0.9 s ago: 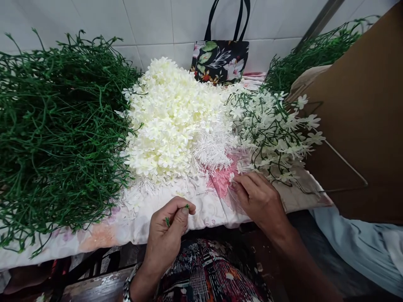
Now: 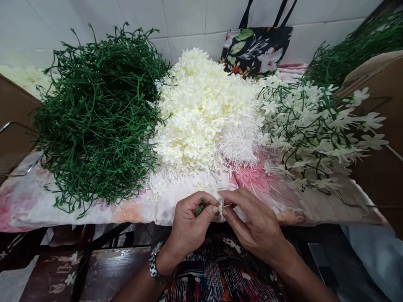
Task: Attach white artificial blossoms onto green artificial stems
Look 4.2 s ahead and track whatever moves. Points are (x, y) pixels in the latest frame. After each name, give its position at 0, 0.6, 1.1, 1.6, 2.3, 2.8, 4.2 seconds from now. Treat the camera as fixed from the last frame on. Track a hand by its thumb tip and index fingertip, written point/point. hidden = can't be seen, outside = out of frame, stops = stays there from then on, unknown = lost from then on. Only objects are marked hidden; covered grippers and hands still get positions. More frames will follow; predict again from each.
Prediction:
green artificial stem: (200, 207) (199, 213) (202, 218) (197, 213) (202, 209) (204, 208) (196, 205)
white artificial blossom: (221, 206) (222, 209) (219, 208) (213, 204) (215, 205) (215, 205) (210, 200)
left hand: (217, 205)/(217, 212) (206, 206)/(215, 197) (205, 210)/(214, 213) (204, 205)/(210, 215) (203, 205)/(212, 212) (203, 204)/(211, 213) (202, 203)/(206, 213)
right hand: (226, 207)/(218, 201) (226, 204)/(222, 209) (222, 204)/(218, 209) (220, 202)/(218, 209) (219, 201)/(216, 208) (218, 202)/(215, 209) (216, 201)/(212, 207)

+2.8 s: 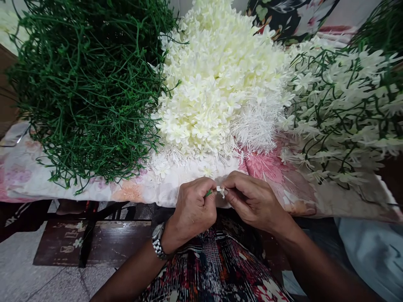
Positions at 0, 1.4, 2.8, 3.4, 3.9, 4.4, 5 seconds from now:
green artificial stem: (210, 194) (202, 191) (203, 190) (214, 202) (209, 214) (218, 194) (218, 190)
white artificial blossom: (221, 190) (216, 185) (222, 214) (224, 226) (208, 244) (212, 235) (216, 225)
white artificial blossom: hidden hidden (293, 150) (287, 163) (238, 194) (228, 191) (226, 189)
left hand: (209, 190)/(217, 199) (209, 188)/(212, 200) (210, 169)/(207, 165) (218, 178)/(223, 183) (218, 193)/(227, 195) (215, 192)/(226, 197) (215, 190)/(223, 195)
right hand: (227, 189)/(223, 196) (225, 188)/(220, 194) (301, 156)/(292, 151) (293, 163)/(288, 171) (249, 193)/(246, 204) (239, 192)/(235, 201) (235, 187)/(230, 194)

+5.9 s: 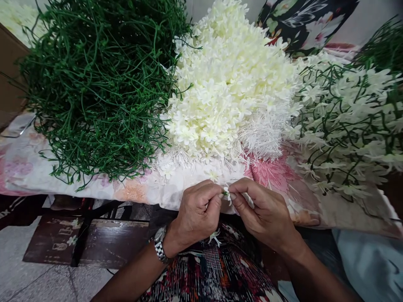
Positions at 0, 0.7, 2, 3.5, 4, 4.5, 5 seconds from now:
green artificial stem: (222, 195) (219, 194) (217, 208) hidden hidden hidden hidden
left hand: (217, 194)/(222, 209) (216, 191)/(222, 204) (216, 189)/(225, 195) (290, 215)/(276, 223) (286, 278)/(278, 272) unknown

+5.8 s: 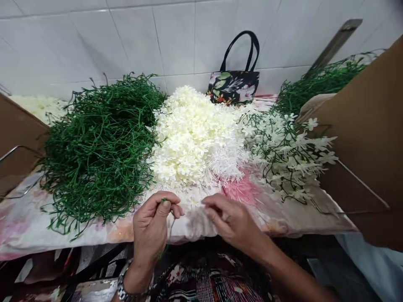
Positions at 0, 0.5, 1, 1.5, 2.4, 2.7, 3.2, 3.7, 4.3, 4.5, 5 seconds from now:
green artificial stem: (167, 214) (181, 203) (189, 203) (188, 209) (190, 211) (180, 220) (188, 225) (192, 230) (196, 238) (198, 239) (203, 244)
white artificial blossom: (192, 204) (192, 204) (192, 204) (192, 204) (192, 204) (192, 204) (192, 204) (196, 213) (199, 219) (201, 219) (203, 221)
thin white plastic stamen: hidden hidden hidden hidden hidden (207, 197) (197, 206) (199, 210) (203, 215) (205, 215) hidden
left hand: (173, 201)/(177, 203) (181, 202)/(187, 201) (186, 204)/(188, 210) (189, 207)/(189, 212) (190, 209)/(191, 215) (187, 205)/(185, 210) (187, 209)/(192, 212) (185, 221)/(197, 219) (188, 227)/(200, 224) (189, 229)/(201, 224) (191, 232)/(205, 227)
right hand: (208, 207)/(203, 207) (227, 188)/(227, 194) (231, 193)/(227, 197) (236, 202)/(225, 196) (222, 201)/(223, 206) (212, 199)/(208, 205) (204, 205)/(200, 211) (205, 212)/(202, 218) (207, 216)/(204, 223) (207, 217)/(205, 224) (207, 219)/(205, 226)

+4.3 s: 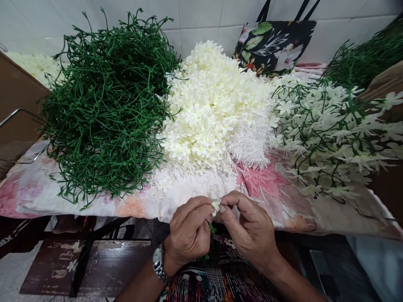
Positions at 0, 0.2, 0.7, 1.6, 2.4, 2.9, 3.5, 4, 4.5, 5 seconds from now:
green artificial stem: (211, 227) (213, 228) (219, 235) (194, 203) (193, 205) (187, 205) (204, 205) (207, 206) (207, 208) hidden
white artificial blossom: (216, 206) (218, 207) (221, 209) (208, 207) (208, 205) (206, 206) (218, 206) (215, 205) stops
left hand: (201, 213)/(217, 212) (202, 215)/(217, 212) (205, 219)/(222, 216) (210, 203)/(206, 203) (207, 203)/(206, 203) (203, 200)/(204, 203) (205, 203)/(214, 194) (203, 205)/(208, 211) (201, 207)/(210, 215) (201, 207)/(209, 220)
right hand: (225, 204)/(221, 212) (225, 205)/(222, 213) (224, 207)/(222, 215) (219, 208)/(215, 216) (216, 204)/(212, 211) (208, 210)/(204, 203) (222, 204)/(220, 211) (222, 202)/(215, 210) (225, 204)/(217, 212) (220, 203)/(215, 213)

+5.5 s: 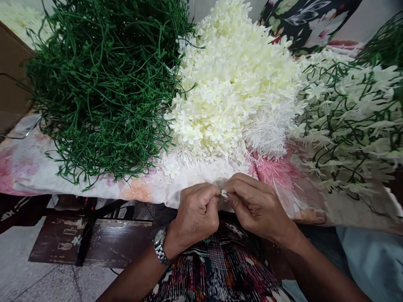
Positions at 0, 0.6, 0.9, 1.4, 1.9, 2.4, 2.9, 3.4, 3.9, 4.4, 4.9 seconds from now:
green artificial stem: hidden (216, 193) (216, 195) (215, 194) (214, 193) (212, 192) (217, 199) (217, 196) (205, 227) (220, 205) (213, 187)
white artificial blossom: (224, 195) (225, 194) (223, 195) (223, 198) (223, 197) (222, 191) (225, 200) (223, 196) (206, 197) (187, 199) (191, 187)
thin white plastic stamen: hidden hidden hidden hidden hidden (229, 192) (233, 201) hidden hidden hidden hidden
left hand: (211, 196)/(222, 206) (212, 192)/(219, 199) (211, 194)/(219, 202) (214, 193)/(221, 204) (215, 192)/(222, 204) (213, 192)/(215, 199) (219, 200)/(219, 209) (214, 195)/(220, 206) (204, 179)/(206, 184) (214, 193)/(213, 196) (213, 187)/(212, 190)
right hand: (230, 192)/(227, 203) (233, 197)/(228, 196) (232, 195)/(228, 200) (230, 197)/(226, 204) (230, 195)/(225, 202) (239, 197)/(236, 189) (236, 202)/(234, 204) (233, 197)/(227, 203) (242, 198)/(239, 192) (237, 206)/(226, 211) (258, 191)/(252, 189)

